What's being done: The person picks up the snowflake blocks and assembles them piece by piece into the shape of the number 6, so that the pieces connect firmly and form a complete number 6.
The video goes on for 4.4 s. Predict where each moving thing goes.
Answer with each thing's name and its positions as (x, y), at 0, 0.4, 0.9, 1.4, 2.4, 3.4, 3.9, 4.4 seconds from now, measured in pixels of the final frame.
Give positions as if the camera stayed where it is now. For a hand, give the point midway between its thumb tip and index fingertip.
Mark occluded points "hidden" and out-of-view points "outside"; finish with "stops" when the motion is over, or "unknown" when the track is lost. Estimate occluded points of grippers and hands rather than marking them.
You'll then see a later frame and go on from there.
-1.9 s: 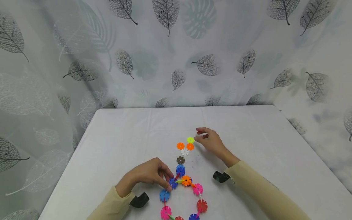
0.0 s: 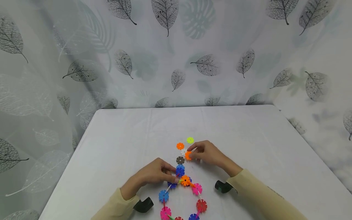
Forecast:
orange snowflake block: (188, 156) (185, 160) (185, 164) stops
right hand: (190, 155) (187, 159) (186, 162) (186, 162) (183, 166) (182, 167) (183, 164) (187, 151)

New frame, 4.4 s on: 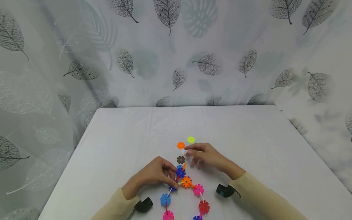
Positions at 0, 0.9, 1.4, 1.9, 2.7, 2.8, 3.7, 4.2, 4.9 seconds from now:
orange snowflake block: (184, 166) (181, 164) (179, 164) (178, 164) (177, 166) stops
white snowflake block: (183, 151) (183, 151) (184, 151) (185, 153) (180, 159) (180, 159) (179, 162) stops
left hand: (180, 180) (178, 172) (180, 169) (181, 168) (180, 169) (180, 169) (180, 170) stops
right hand: (188, 151) (192, 138) (187, 152) (188, 154) (182, 157) (182, 158) (180, 161) (179, 161) (182, 155)

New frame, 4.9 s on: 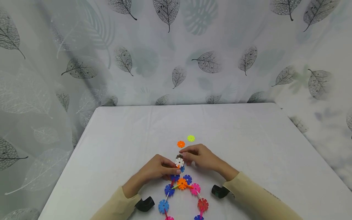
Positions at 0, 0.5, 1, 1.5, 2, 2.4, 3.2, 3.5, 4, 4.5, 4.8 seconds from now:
neon yellow snowflake block: (191, 138) (191, 138) (191, 138) (190, 138) (192, 140) (189, 148) (184, 158) (183, 158) stops
left hand: (181, 171) (180, 168) (179, 167) stops
right hand: (182, 154) (196, 131) (200, 123) (194, 137) (194, 140) (192, 148) (188, 158) (187, 158) (186, 160) stops

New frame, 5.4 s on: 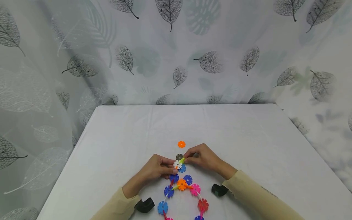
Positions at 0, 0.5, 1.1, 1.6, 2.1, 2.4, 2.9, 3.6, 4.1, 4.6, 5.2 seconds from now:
dark blue snowflake block: (188, 180) (188, 180) (188, 180) (188, 180) (188, 179) (189, 177) (193, 162) (191, 159) (189, 159) (188, 160) (184, 160)
right hand: (185, 161) (186, 159) (197, 143) (192, 167) (190, 178) (190, 176) (196, 161) (194, 157) (192, 157) (191, 158) (187, 157)

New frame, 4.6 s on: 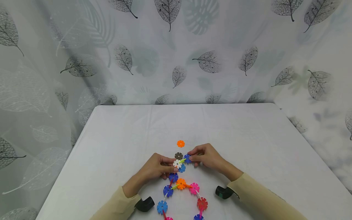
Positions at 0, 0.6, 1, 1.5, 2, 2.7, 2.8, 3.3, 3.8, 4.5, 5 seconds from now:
white snowflake block: (177, 164) (174, 165) (170, 166) stops
neon yellow snowflake block: (183, 161) (179, 162) (174, 161) stops
dark blue snowflake block: (188, 159) (183, 159) (179, 158) stops
light blue snowflake block: (181, 168) (181, 168) (181, 168) (181, 168) (181, 168) (181, 168) (181, 168) (184, 165) (185, 158) stops
left hand: (179, 166) (176, 167) (173, 166) (173, 160) stops
right hand: (190, 157) (187, 157) (181, 157) (180, 157) (191, 140) (188, 158) (186, 161) (186, 166) (189, 159) (187, 158) (186, 159)

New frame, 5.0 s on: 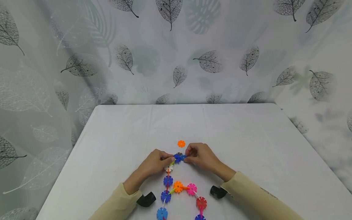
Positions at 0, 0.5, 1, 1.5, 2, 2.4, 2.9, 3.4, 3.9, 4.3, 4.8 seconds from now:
brown snowflake block: (180, 154) (180, 154) (180, 154) (180, 154) (180, 154) (180, 154) (180, 155) (184, 154) (189, 156) (190, 159) (188, 161)
right hand: (187, 159) (185, 159) (186, 160) (192, 145) (191, 140) (185, 149) (182, 156) (186, 155) (192, 154) (192, 156) (191, 158)

